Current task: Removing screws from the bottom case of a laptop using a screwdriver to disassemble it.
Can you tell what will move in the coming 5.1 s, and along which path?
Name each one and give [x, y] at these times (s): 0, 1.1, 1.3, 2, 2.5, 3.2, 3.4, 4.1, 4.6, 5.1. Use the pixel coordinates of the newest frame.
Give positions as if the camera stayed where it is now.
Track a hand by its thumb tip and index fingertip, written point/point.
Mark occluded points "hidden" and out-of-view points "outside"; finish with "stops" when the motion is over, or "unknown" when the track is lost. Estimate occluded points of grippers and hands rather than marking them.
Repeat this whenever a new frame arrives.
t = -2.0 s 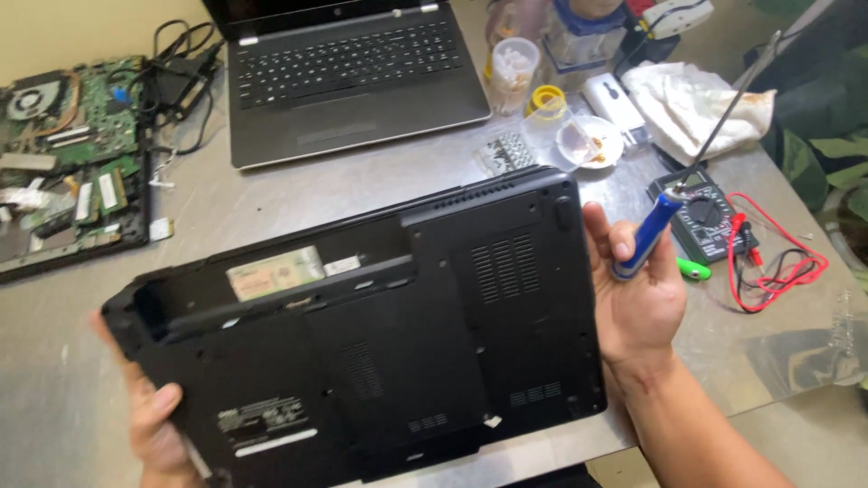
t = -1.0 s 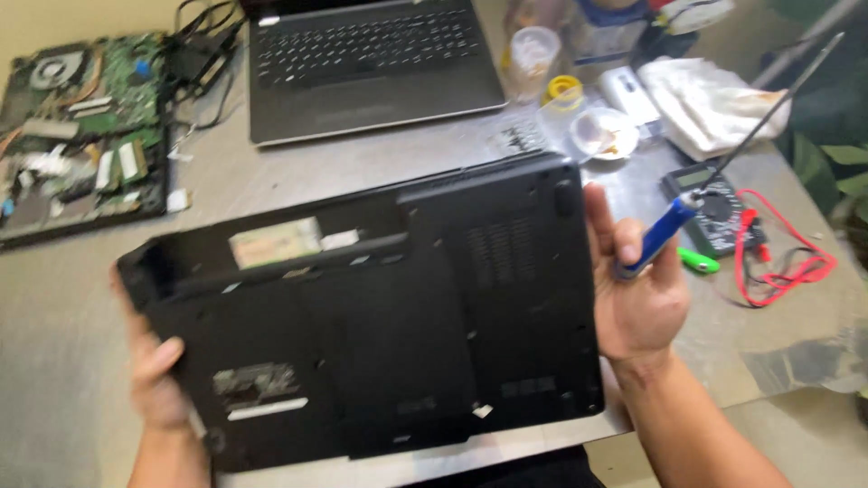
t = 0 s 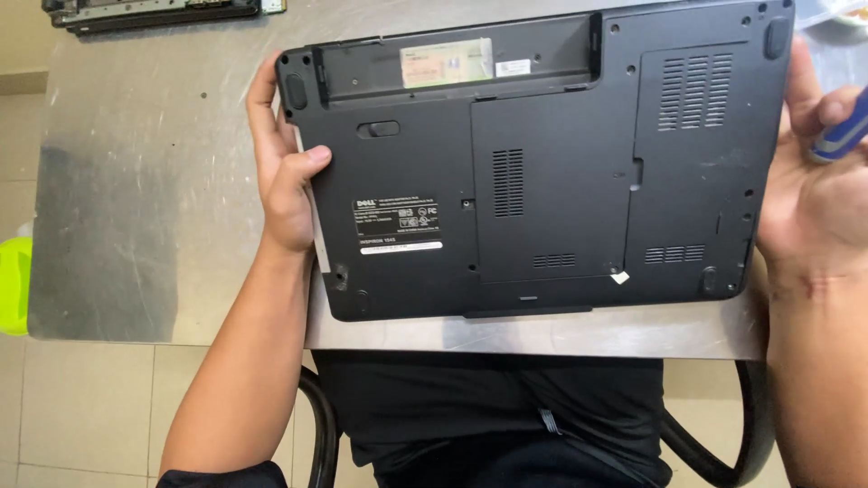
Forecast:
black Dell laptop: [529, 165] [500, 146] [501, 146] [523, 196] [510, 213] [494, 209] stops
blue-handled screwdriver: [846, 129] outside outside [808, 57] [766, 75] outside [258, 8] [209, 19] [207, 17] [188, 30]
left hand: [320, 151]/[278, 60] [285, 190]/[221, 78] [297, 184]/[230, 79] [355, 169]/[326, 108] [367, 172]/[316, 113] [302, 107]/[296, 68] [304, 108]/[287, 74] [318, 112]/[323, 102] [320, 111]/[322, 107] [305, 104]/[317, 94]
right hand: [861, 88]/[827, 122] outside/[850, 145] outside/[838, 141] [816, 91]/[758, 129] [743, 124]/[695, 95] outside outside [182, 23]/outside outside outside

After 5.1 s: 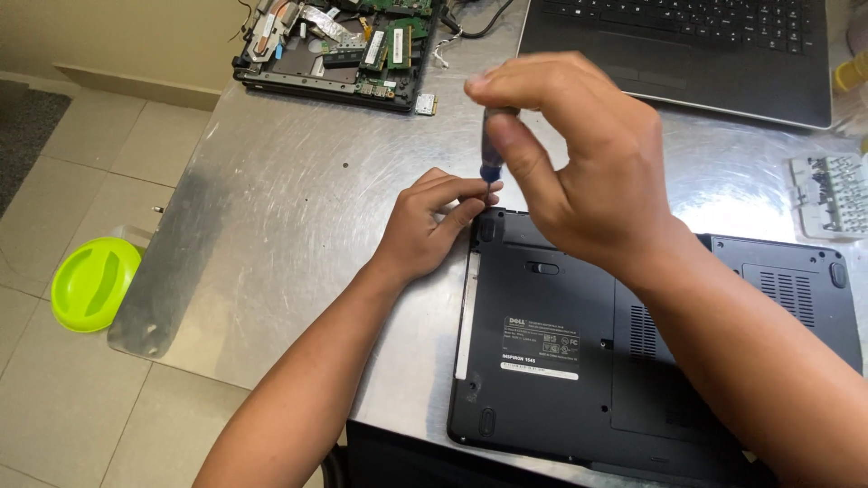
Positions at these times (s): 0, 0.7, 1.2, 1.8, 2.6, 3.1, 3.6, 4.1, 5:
blue-handled screwdriver: [492, 156] [499, 161] [502, 148] [508, 149] [503, 146] [508, 143] [486, 150] [493, 149] [499, 150]
left hand: [484, 200]/[494, 192] [487, 204]/[492, 203] [475, 221]/[492, 207] [477, 215]/[492, 209] [477, 213]/[492, 207] [477, 214]/[491, 208] [484, 202]/[491, 200] [486, 203]/[484, 202] [490, 208]/[485, 203]
right hand: [488, 121]/[482, 98] [486, 132]/[488, 97] [493, 119]/[503, 50] [505, 119]/[492, 79] [514, 116]/[501, 60] [525, 115]/[507, 68] [487, 134]/[491, 92] [493, 116]/[493, 94] [495, 123]/[516, 86]

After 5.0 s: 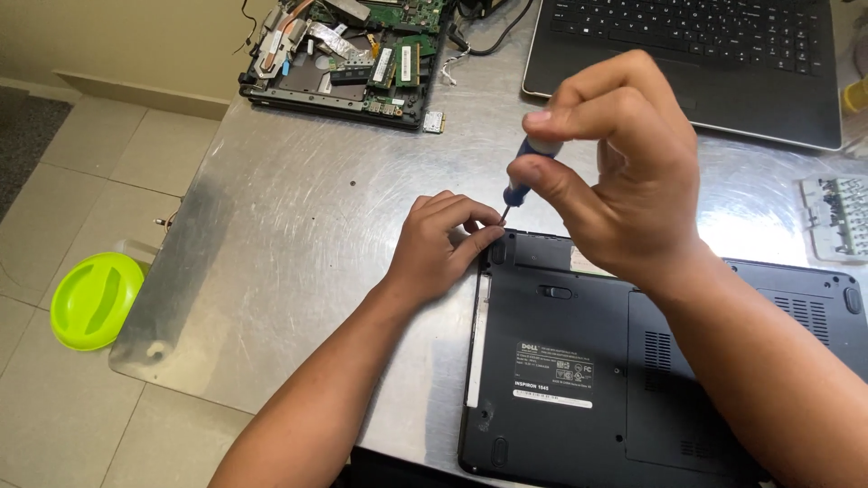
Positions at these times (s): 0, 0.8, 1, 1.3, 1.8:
blue-handled screwdriver: [519, 186] [516, 174] stops
left hand: [501, 231]/[496, 226] [498, 228]/[495, 226] [497, 228]/[496, 227] [496, 225]/[497, 217] [479, 236]/[497, 211]
right hand: [516, 159]/[538, 122] [523, 152]/[525, 118] [505, 157]/[529, 116] [510, 166]/[528, 110] [516, 154]/[528, 92]

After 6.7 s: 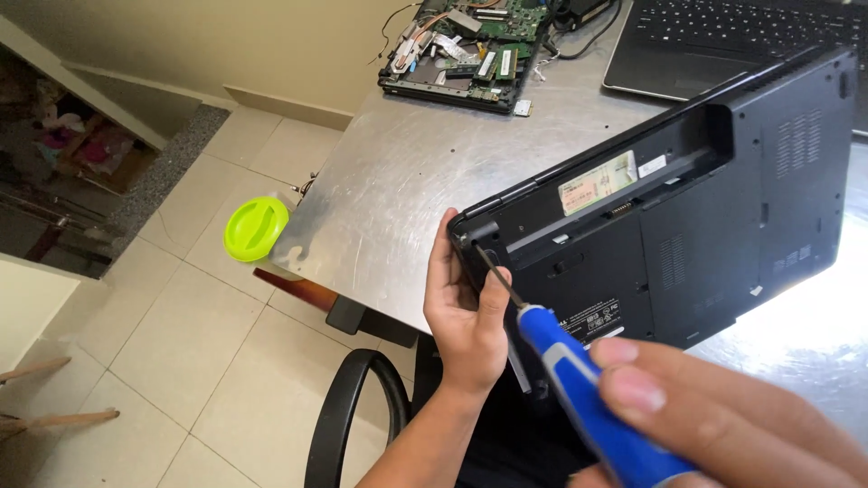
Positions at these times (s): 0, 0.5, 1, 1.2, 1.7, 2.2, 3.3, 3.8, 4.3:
black Dell laptop: [665, 224] [665, 230] [659, 216] [665, 211] [674, 234] [666, 240] [655, 241] [665, 241] [665, 240]
blue-handled screwdriver: hidden hidden [566, 290] [581, 284] [557, 281] [542, 258] [560, 282] [546, 300] [554, 292]
left hand: [502, 270]/[451, 218] [501, 271]/[453, 220] [494, 261]/[450, 213] [493, 257]/[451, 210] [500, 250]/[461, 197] [494, 231]/[464, 180] [497, 239]/[469, 185] stops

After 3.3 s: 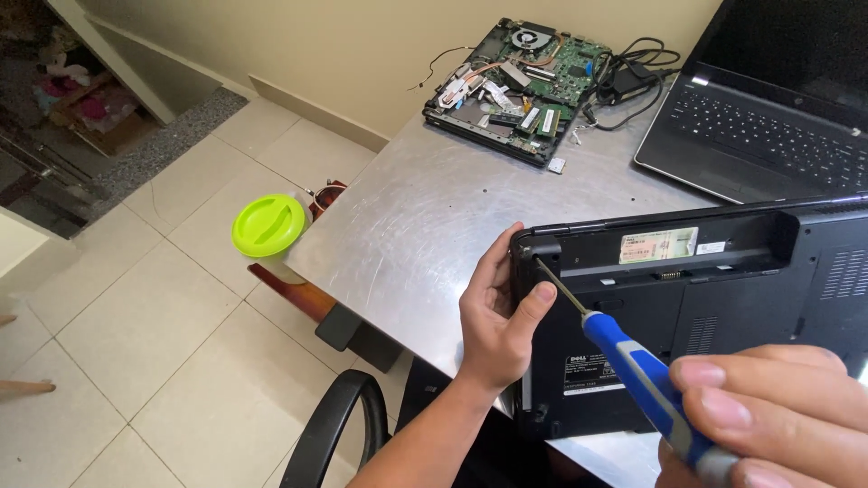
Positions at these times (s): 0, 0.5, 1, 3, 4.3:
black Dell laptop: [705, 319] [714, 321] [714, 320] [723, 318] [722, 315]
blue-handled screwdriver: [613, 342] [605, 358] [606, 351] [605, 377] [630, 382]
right hand: [663, 438]/[734, 441] [627, 464]/[729, 443] [617, 436]/[732, 418] [644, 477]/[686, 469] outside/[749, 475]

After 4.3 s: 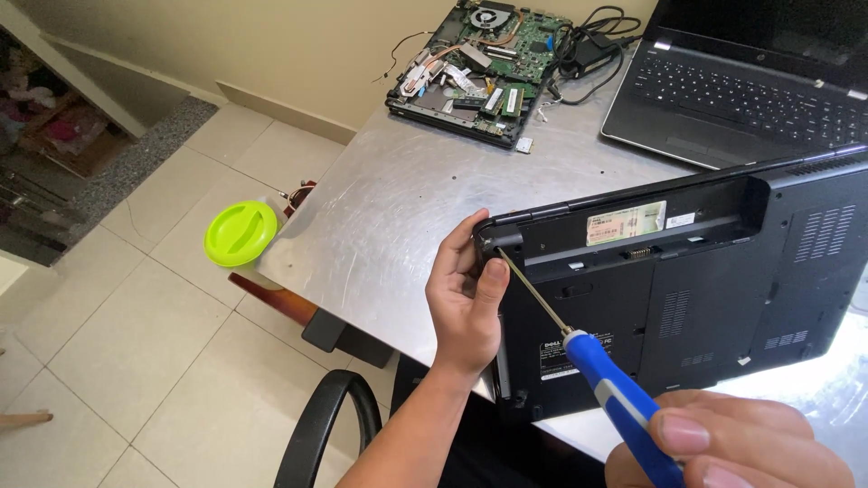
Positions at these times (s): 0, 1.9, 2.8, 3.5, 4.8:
black Dell laptop: [678, 282] [587, 300] [559, 301] [599, 305] [653, 380]
blue-handled screwdriver: [590, 358] outside outside outside outside
left hand: [502, 261]/[486, 217] [449, 246]/[451, 232] [431, 245]/[435, 248] [485, 254]/[479, 254] [550, 250]/[519, 241]
right hand: [689, 478]/[704, 440] outside outside outside outside

